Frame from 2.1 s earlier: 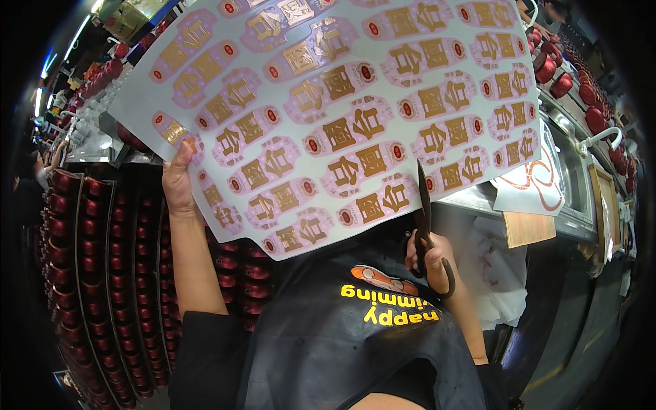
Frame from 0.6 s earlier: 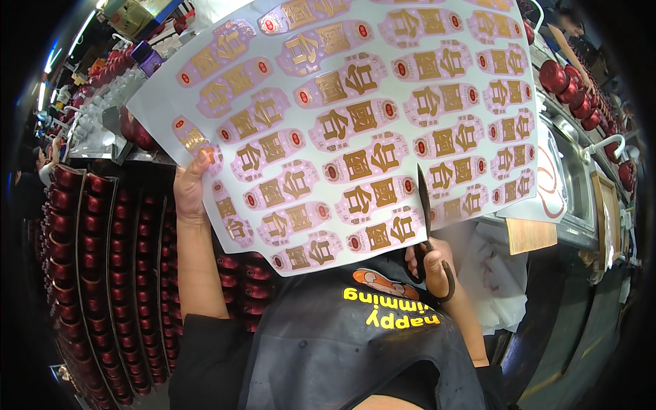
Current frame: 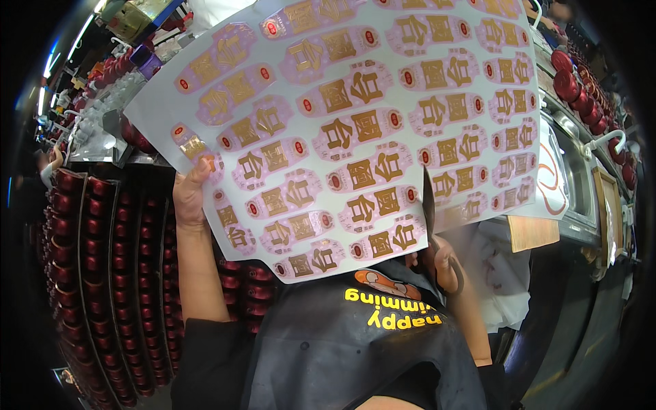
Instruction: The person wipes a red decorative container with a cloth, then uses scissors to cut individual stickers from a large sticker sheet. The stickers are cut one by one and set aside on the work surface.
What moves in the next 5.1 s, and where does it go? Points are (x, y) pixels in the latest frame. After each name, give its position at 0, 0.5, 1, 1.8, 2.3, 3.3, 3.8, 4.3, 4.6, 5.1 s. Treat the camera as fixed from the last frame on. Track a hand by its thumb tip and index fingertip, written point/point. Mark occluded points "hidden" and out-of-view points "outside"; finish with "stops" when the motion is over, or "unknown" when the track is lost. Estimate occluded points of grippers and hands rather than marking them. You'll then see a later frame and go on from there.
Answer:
black scissors: (430, 236) (425, 225) (436, 218) (409, 199) (407, 188) (428, 198) (423, 181) (419, 177) (417, 178) (416, 169)
large pink and gold sticker sheet: (346, 135) (345, 128) (350, 124) (341, 109) (331, 104) (342, 111) (322, 107) (319, 106) (316, 104) (311, 106)
left hand: (203, 163)/(213, 145) (206, 156)/(211, 133) (212, 155)/(216, 133) (204, 140)/(212, 117) (196, 142)/(202, 117) (209, 143)/(214, 113) (201, 137)/(210, 108) stops
right hand: (452, 254)/(411, 257) (429, 243)/(408, 250) (458, 237)/(417, 240) (424, 216)/(395, 213) (429, 199)/(404, 223) (446, 211)/(411, 213) (449, 201)/(398, 198) (432, 207)/(392, 200) (431, 201)/(393, 199) (439, 186)/(402, 201)

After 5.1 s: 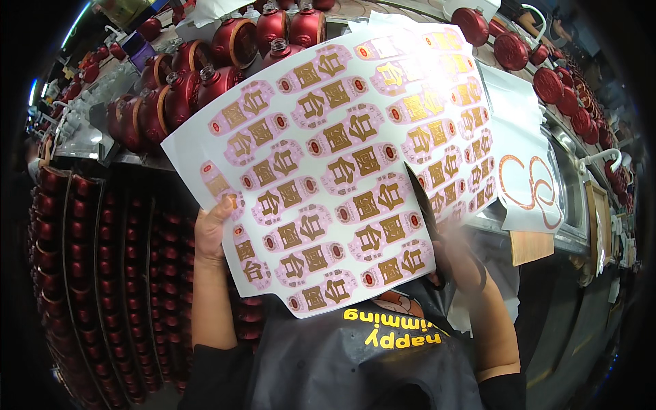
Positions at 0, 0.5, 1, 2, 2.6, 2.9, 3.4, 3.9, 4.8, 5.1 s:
black scissors: (430, 221) (435, 217) (432, 211) (429, 195) (425, 191) (424, 186) (420, 172) (419, 161) (419, 144) (418, 136)
large pink and gold sticker sheet: (328, 172) (330, 177) (329, 174) (326, 180) (320, 180) (319, 180) (319, 182) (317, 178) (318, 173) (321, 172)
left hand: (230, 201)/(236, 174) (232, 201)/(240, 177) (234, 205)/(236, 178) (238, 208)/(240, 181) (233, 210)/(236, 181) (235, 210)/(237, 181) (238, 212)/(241, 181) (238, 206)/(242, 175) (244, 199)/(248, 168) (247, 197)/(250, 172)
right hand: (453, 232)/(420, 256) (453, 230)/(417, 240) (452, 227)/(413, 236) (447, 210)/(412, 221) (430, 210)/(418, 221) (433, 208)/(419, 229) (435, 186)/(410, 209) (438, 175)/(404, 189) (432, 154)/(405, 180) (431, 151)/(404, 171)

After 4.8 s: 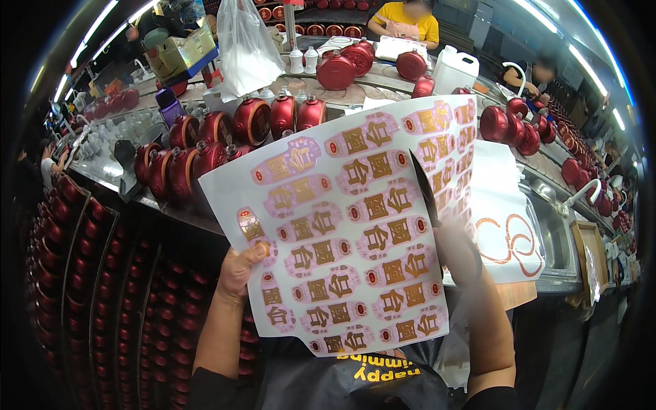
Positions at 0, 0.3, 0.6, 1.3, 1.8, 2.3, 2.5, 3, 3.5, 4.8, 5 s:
black scissors: (433, 209) (433, 202) (433, 198) (433, 186) (430, 175) (430, 171) (429, 165) (426, 165) (418, 160) (390, 122) (426, 131)
large pink and gold sticker sheet: (336, 234) (338, 233) (341, 234) (343, 231) (341, 232) (342, 233) (342, 233) (342, 234) (343, 237) (322, 232) (283, 224)
left hand: (263, 250)/(270, 221) (266, 249)/(270, 225) (270, 246)/(277, 226) (272, 244)/(279, 222) (273, 245)/(281, 221) (275, 247)/(282, 225) (276, 247)/(282, 225) (276, 249)/(282, 227) (276, 250)/(280, 230) (241, 234)/(251, 213) (199, 223)/(217, 206)
right hand: (445, 219)/(419, 244) (444, 215)/(417, 236) (447, 210)/(415, 226) (450, 198)/(414, 208) (448, 188)/(417, 209) (448, 183)/(419, 203) (447, 176)/(418, 195) (444, 171)/(412, 192) (435, 161)/(401, 177) (407, 115)/(374, 142) (444, 136)/(404, 153)

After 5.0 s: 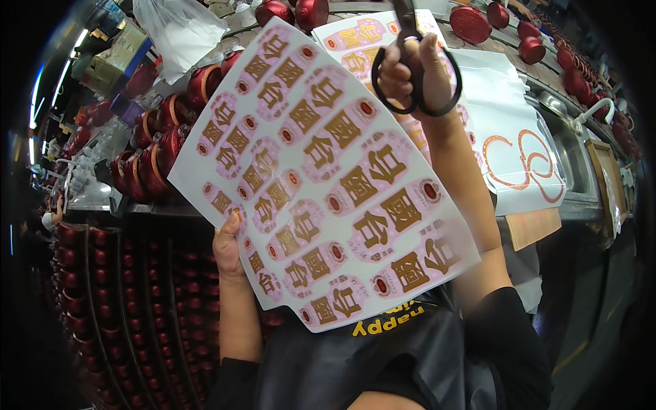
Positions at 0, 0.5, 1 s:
black scissors: (409, 33) (481, 92) (471, 95)
large pink and gold sticker sheet: (313, 182) (286, 185) (269, 177)
narrower pink and gold sticker sheet piece: (402, 115) (418, 145) (402, 138)
left hand: (233, 215)/(246, 192) (234, 204)/(258, 185) (206, 204)/(229, 183)
right hand: (432, 31)/(397, 66) (464, 93)/(475, 103) (452, 98)/(460, 107)

